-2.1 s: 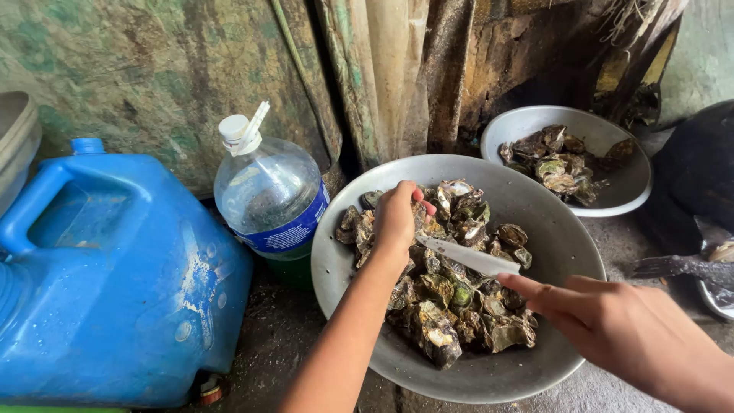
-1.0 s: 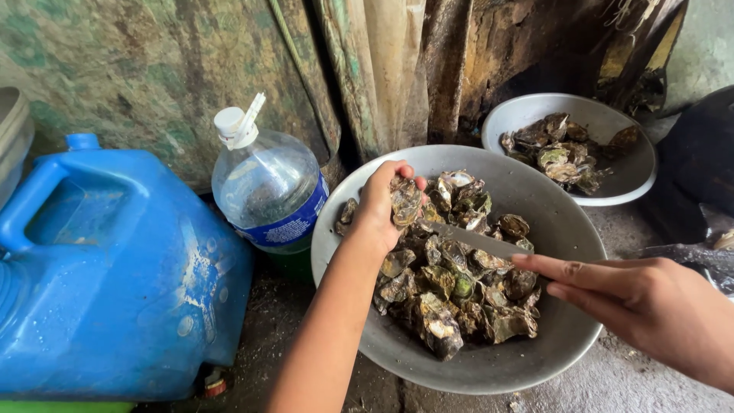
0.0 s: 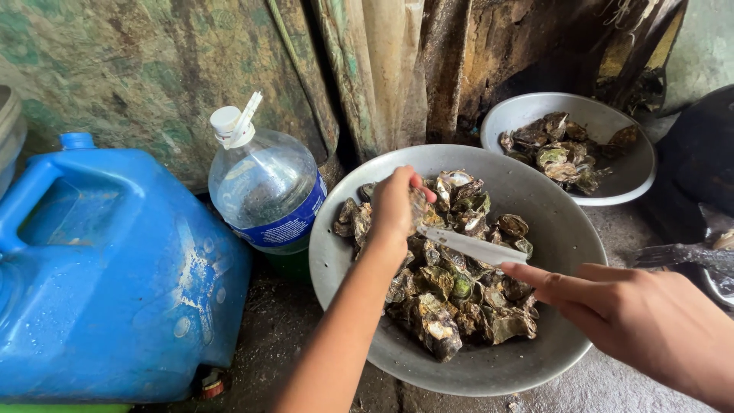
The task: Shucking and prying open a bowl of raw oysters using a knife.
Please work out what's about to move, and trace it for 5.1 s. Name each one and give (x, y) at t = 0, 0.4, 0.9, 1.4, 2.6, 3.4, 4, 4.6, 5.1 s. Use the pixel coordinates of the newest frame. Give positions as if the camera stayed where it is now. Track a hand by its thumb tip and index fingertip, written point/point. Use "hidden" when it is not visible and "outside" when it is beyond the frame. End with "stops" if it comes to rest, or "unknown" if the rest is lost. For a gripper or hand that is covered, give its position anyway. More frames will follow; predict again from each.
kitchen knife: (491, 252) (485, 255) (476, 263) (483, 256) (480, 263) (498, 248) (497, 250) (496, 257) (492, 260)
left hand: (409, 170)/(420, 188) (408, 175)/(419, 193) (404, 175)/(414, 192) (412, 183)/(416, 200) (413, 187)/(416, 199) (407, 159)/(416, 184) (412, 170)/(415, 186) (411, 174)/(416, 191) (407, 178)/(414, 193)
right hand: (559, 308)/(512, 268) (556, 312)/(507, 267) (525, 312)/(493, 278) (552, 314)/(510, 274) (531, 311)/(509, 284) (547, 302)/(517, 257) (546, 306)/(511, 260) (563, 316)/(517, 270) (555, 319)/(513, 274)

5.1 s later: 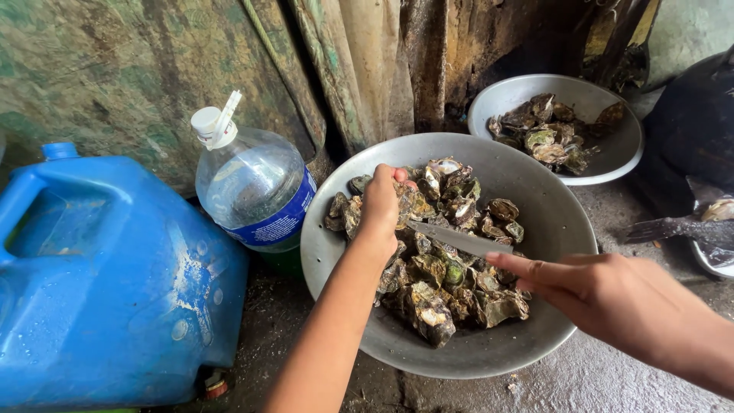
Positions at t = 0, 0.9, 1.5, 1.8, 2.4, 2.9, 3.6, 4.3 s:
kitchen knife: (477, 245) (497, 213) (502, 212) (488, 220) (488, 214) (482, 226) (485, 212) (478, 222)
rough tan oyster: (405, 202) (396, 180) (396, 172) (389, 172) (374, 176) (372, 178) (375, 166) (371, 172)
left hand: (392, 170)/(399, 184) (374, 151)/(381, 150) (363, 155)/(365, 139) (356, 158)/(356, 141) (343, 153)/(342, 149) (339, 154)/(342, 154) (337, 153)/(347, 139) (341, 160)/(345, 155)
right hand: (541, 300)/(498, 259) (548, 266)/(522, 224) (553, 259)/(533, 226) (547, 271)/(526, 239) (547, 271)/(525, 240) (553, 277)/(523, 246) (545, 268)/(526, 237) (551, 266)/(531, 244)

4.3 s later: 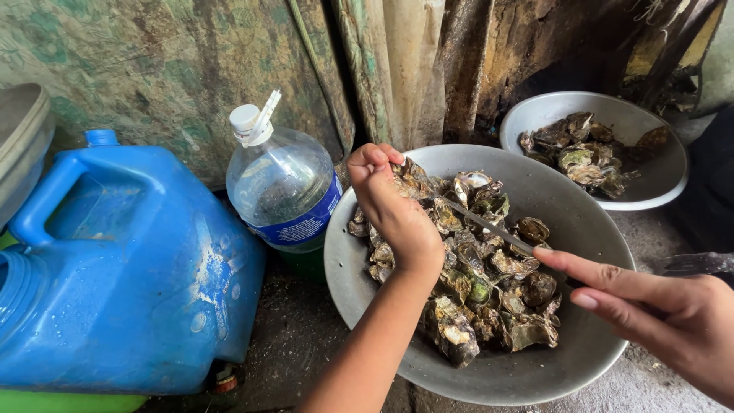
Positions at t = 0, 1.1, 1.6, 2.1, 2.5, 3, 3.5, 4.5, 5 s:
kitchen knife: (512, 240) (502, 247) (509, 228) (531, 225) (533, 218) (525, 224) (522, 224) (529, 224) (516, 233)
rough tan oyster: (412, 181) (423, 194) (435, 198) (441, 183) (435, 194) (435, 183) (435, 180) (428, 175) (434, 179)
left hand: (382, 167)/(387, 163) (397, 180)/(404, 176) (409, 171)/(418, 170) (427, 156)/(441, 163) (411, 173)/(434, 182) (411, 171)/(420, 152) (398, 171)/(426, 153) (407, 155)/(428, 135) (421, 146)/(444, 138)
right hand: (589, 291)/(566, 267) (561, 291)/(534, 269) (564, 287)/(536, 244) (578, 271)/(560, 239) (580, 263)/(564, 231) (573, 269)/(557, 236) (576, 276)/(556, 241) (572, 272)/(553, 230) (567, 282)/(546, 241)

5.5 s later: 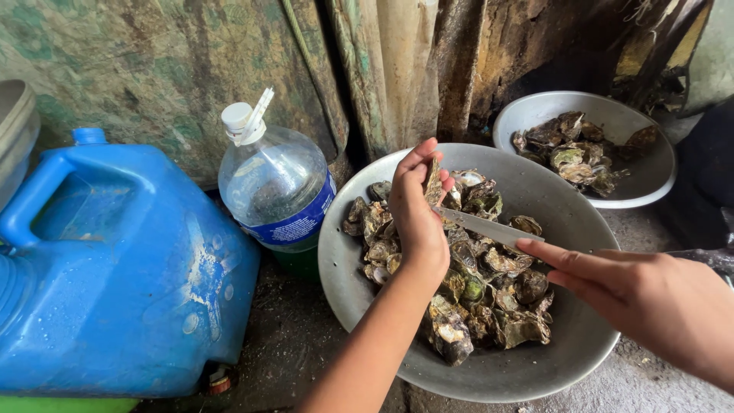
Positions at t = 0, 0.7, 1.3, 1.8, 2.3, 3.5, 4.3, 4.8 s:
kitchen knife: (505, 234) (497, 235) (494, 229) (504, 230) (523, 223) (489, 251) (487, 254) (491, 248)
rough tan oyster: (434, 184) (420, 183) (414, 188) (418, 172) (413, 183) (415, 200) (416, 196) (414, 187)
left hand: (418, 170)/(432, 145) (404, 172)/(404, 139) (392, 179)/(405, 156) (408, 159)/(417, 140) (438, 181)/(425, 170) (405, 163)/(411, 160) (411, 161)/(417, 154) (403, 150)/(409, 138)
right hand: (559, 289)/(529, 245) (543, 290)/(516, 242) (545, 277)/(521, 241) (547, 272)/(532, 239) (575, 278)/(552, 238) (537, 298)/(520, 262) (534, 305)/(518, 266) (547, 297)/(526, 262)

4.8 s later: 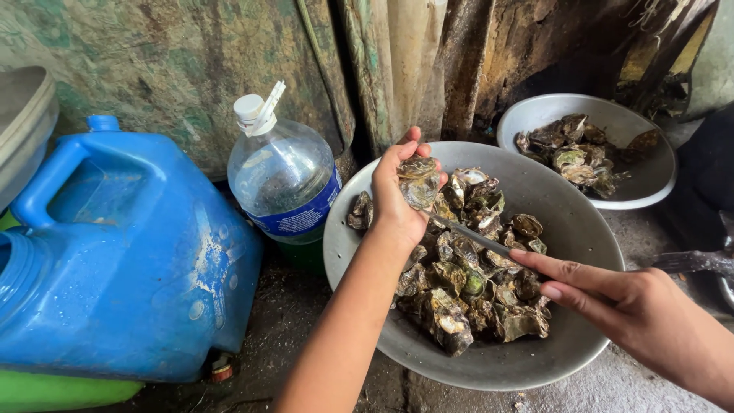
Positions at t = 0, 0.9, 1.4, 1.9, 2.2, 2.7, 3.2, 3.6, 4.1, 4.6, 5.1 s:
kitchen knife: (493, 245) (485, 222) (498, 237) (521, 229) (541, 238) (618, 265) (707, 276) (627, 236) (574, 216) (533, 224) (531, 221)
rough tan oyster: (419, 182) (413, 182) (422, 184) (440, 194) (465, 201) (500, 203) (532, 150) stops
small dark oyster: hidden hidden hidden hidden hidden hidden hidden (477, 213) (476, 212) (424, 195) (427, 178)
left hand: (410, 145)/(416, 133) (388, 158)/(388, 147) (401, 163)/(408, 161) (428, 170)/(430, 161) (453, 181)/(459, 175) (489, 172)/(498, 188) (498, 163)/(495, 155) (474, 232)/(481, 207) (492, 221)/(495, 200) (413, 166)/(423, 178) (409, 161)/(433, 146)
right hand: (547, 295)/(527, 260) (524, 278)/(504, 227) (540, 264)/(518, 248) (571, 284)/(548, 240) (592, 293)/(573, 248) (677, 309)/(657, 281) outside/(719, 275) (647, 269)/(636, 236) (613, 251)/(598, 219) (570, 263)/(555, 230) (571, 267)/(558, 229)

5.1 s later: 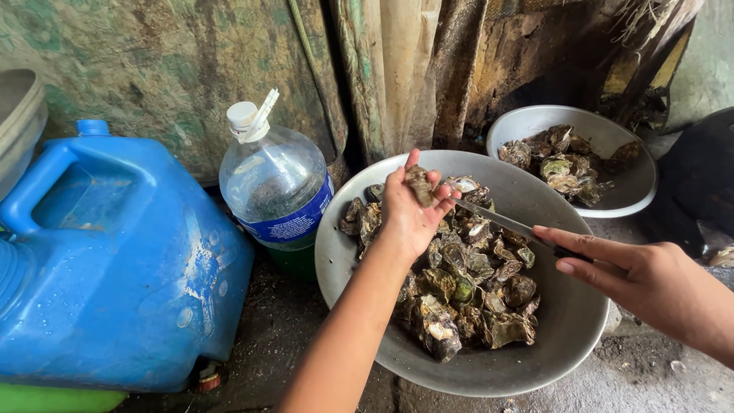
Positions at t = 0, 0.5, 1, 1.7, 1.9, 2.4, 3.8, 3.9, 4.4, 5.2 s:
kitchen knife: (522, 229) (514, 236) (535, 246) (528, 248) (521, 262) (513, 261) (542, 214) (543, 215) (552, 219) hidden
small dark oyster: (420, 186) (431, 197) (457, 194) (410, 212) (411, 224) (418, 215) (522, 266) (522, 265) (524, 261) (606, 190)
left hand: (402, 169)/(426, 155) (422, 170)/(445, 169) (450, 166)/(478, 171) (408, 188)/(422, 184) (420, 192)/(424, 192) (422, 191)/(424, 187) (542, 240)/(552, 244) (539, 239)/(548, 243) (537, 240)/(547, 249) (511, 231)/(499, 234)
right hand: (561, 276)/(548, 238) (556, 286)/(532, 237) (578, 301)/(554, 253) (560, 301)/(539, 256) (557, 308)/(533, 273) (537, 286)/(514, 256) (534, 278)/(543, 235) (531, 274)/(542, 238) (549, 271)/(552, 240) (614, 181)/(642, 191)

